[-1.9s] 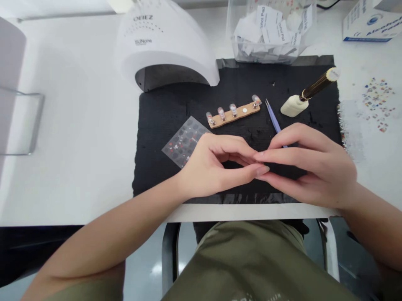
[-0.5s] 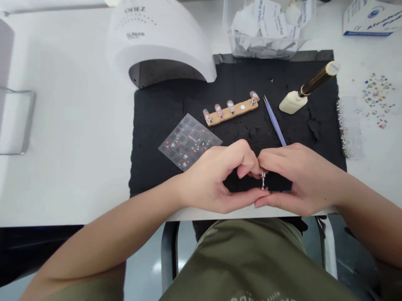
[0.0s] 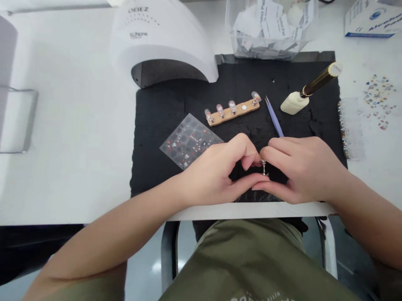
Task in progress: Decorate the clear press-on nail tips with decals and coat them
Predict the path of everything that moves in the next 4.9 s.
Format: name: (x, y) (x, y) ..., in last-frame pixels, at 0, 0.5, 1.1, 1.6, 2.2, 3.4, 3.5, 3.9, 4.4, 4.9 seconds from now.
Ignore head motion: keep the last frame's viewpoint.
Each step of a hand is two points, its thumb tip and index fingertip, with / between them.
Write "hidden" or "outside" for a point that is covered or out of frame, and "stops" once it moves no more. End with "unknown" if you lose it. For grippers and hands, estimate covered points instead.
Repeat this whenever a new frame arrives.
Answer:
decorated nail tip on metal stand: (264, 166) (266, 165) (268, 172) (267, 174) (267, 173) (268, 177) (268, 177) (268, 177) (268, 177) (269, 168)
left hand: (265, 176)/(238, 170) (268, 177)/(249, 171) (265, 185)/(285, 154) (262, 183)/(285, 157) (260, 180)/(287, 153) (263, 186)/(286, 159) (263, 185)/(288, 159) (263, 185)/(285, 159) (264, 186)/(281, 161) (267, 176)/(295, 153)
right hand: (251, 185)/(263, 166) (254, 183)/(269, 171) (256, 187)/(273, 176) (256, 186)/(268, 174) (255, 184)/(265, 172) (257, 189)/(266, 177) (258, 189)/(267, 178) (257, 190)/(265, 178) (257, 189)/(265, 178) (255, 190)/(260, 165)

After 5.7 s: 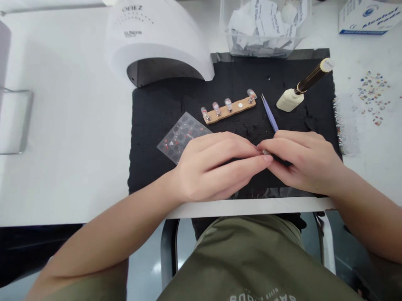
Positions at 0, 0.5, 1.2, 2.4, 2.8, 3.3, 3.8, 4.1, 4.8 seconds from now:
decorated nail tip on metal stand: (266, 153) (264, 152) (260, 157) (254, 157) (259, 151) (260, 147) (256, 141) (256, 139) (257, 145)
left hand: (257, 164)/(267, 168) (259, 169)/(267, 166) (265, 172)/(272, 159) (263, 151)/(253, 149) (267, 156)/(257, 149) (263, 162)/(261, 153) (260, 154)/(259, 148) (259, 151)/(258, 146) (256, 152)/(257, 149)
right hand: (265, 151)/(261, 158) (261, 152)/(259, 159) (255, 152)/(259, 158) (250, 161)/(246, 140) (251, 159)/(247, 151) (259, 153)/(253, 145) (256, 152)/(247, 134) (258, 154)/(249, 137) (254, 156)/(245, 144)

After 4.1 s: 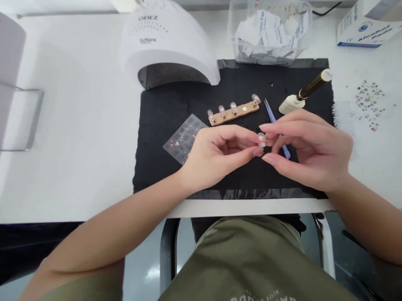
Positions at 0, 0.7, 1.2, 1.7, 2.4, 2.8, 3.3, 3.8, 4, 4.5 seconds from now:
decorated nail tip on metal stand: (262, 140) (263, 146) (262, 146) (261, 145) (262, 146) (258, 140) (259, 139) (260, 140) (263, 141) (271, 135)
left hand: (265, 152)/(263, 146) (261, 153)/(262, 149) (259, 153)/(262, 149) (259, 151)/(262, 148) (263, 151)/(264, 148) (267, 146)/(258, 143) (269, 146)/(252, 135) (266, 149)/(256, 134) (266, 150)/(257, 136) (235, 123)/(221, 95)
right hand: (264, 154)/(257, 138) (259, 156)/(253, 145) (258, 158)/(253, 144) (259, 158)/(253, 142) (259, 160)/(256, 136) (260, 157)/(265, 124) (259, 145)/(259, 141) (256, 149)/(256, 142) (258, 147)/(257, 143) (265, 140)/(268, 139)

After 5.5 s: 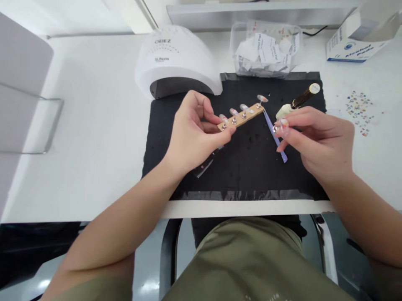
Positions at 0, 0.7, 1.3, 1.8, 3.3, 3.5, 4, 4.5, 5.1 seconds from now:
wooden nail stand holder strip: (241, 117) (255, 126) (258, 127) (258, 126) (262, 129) (262, 128) (264, 129) (262, 128) (258, 124)
decorated nail tip on metal stand: (281, 128) (281, 116) (277, 118) (277, 115) (281, 113) (281, 113) (281, 112) (282, 110) (275, 104)
decorated nail tip on metal stand: (244, 110) (260, 119) (262, 122) (262, 120) (267, 122) (268, 123) (269, 123) (267, 120) (261, 115)
left hand: (233, 131)/(207, 117) (254, 146)/(214, 137) (254, 148)/(214, 139) (253, 146)/(214, 140) (257, 154)/(220, 144) (257, 156)/(221, 146) (256, 154)/(223, 145) (261, 150)/(221, 143) (258, 146)/(216, 140)
right hand: (274, 132)/(279, 128) (277, 121)/(281, 117) (273, 122)/(277, 118) (273, 124)/(278, 115) (277, 118)/(278, 113) (277, 118)/(279, 115) (277, 117)/(280, 112) (278, 118)/(279, 113) (285, 121)/(291, 112)

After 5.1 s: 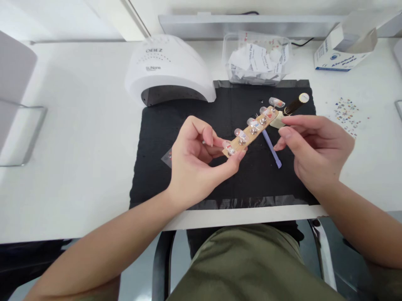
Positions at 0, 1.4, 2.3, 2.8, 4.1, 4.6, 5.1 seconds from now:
wooden nail stand holder strip: (250, 134) (256, 139) (251, 133) (257, 136) (259, 134) (249, 125) (241, 121)
decorated nail tip on metal stand: (266, 115) (275, 120) (268, 113) (278, 116) (278, 114) (263, 106) (252, 108)
decorated nail tip on metal stand: (253, 125) (263, 136) (256, 127) (264, 133) (265, 136) (267, 137) (260, 139)
left hand: (251, 155)/(208, 150) (250, 162)/(217, 158) (254, 157)/(210, 152) (256, 160)/(215, 157) (257, 158)/(211, 157) (251, 151)/(205, 149) (243, 141)/(205, 134)
right hand: (277, 130)/(282, 122) (271, 133)/(278, 120) (265, 143)/(267, 127) (258, 144)/(256, 132) (261, 141)/(261, 136) (264, 142)/(263, 137) (259, 146)/(258, 141)

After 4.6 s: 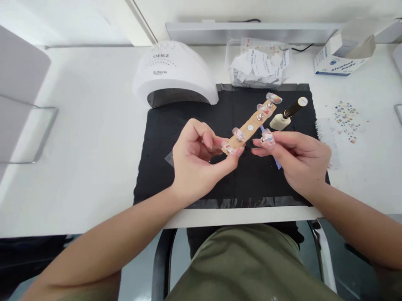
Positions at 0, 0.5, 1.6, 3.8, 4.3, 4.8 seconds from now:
wooden nail stand holder strip: (249, 129) (242, 124) (233, 119) (230, 136) stops
decorated nail tip on metal stand: (263, 111) (253, 112) (239, 110) hidden hidden hidden
decorated nail tip on metal stand: (267, 140) (260, 142) (253, 149) (247, 158) stops
left hand: (251, 153)/(208, 151) (244, 143)/(208, 136) (221, 135)/(212, 120) (214, 149)/(211, 135) stops
right hand: (263, 144)/(263, 139) (259, 148)/(258, 143) (252, 155)/(250, 152) unknown

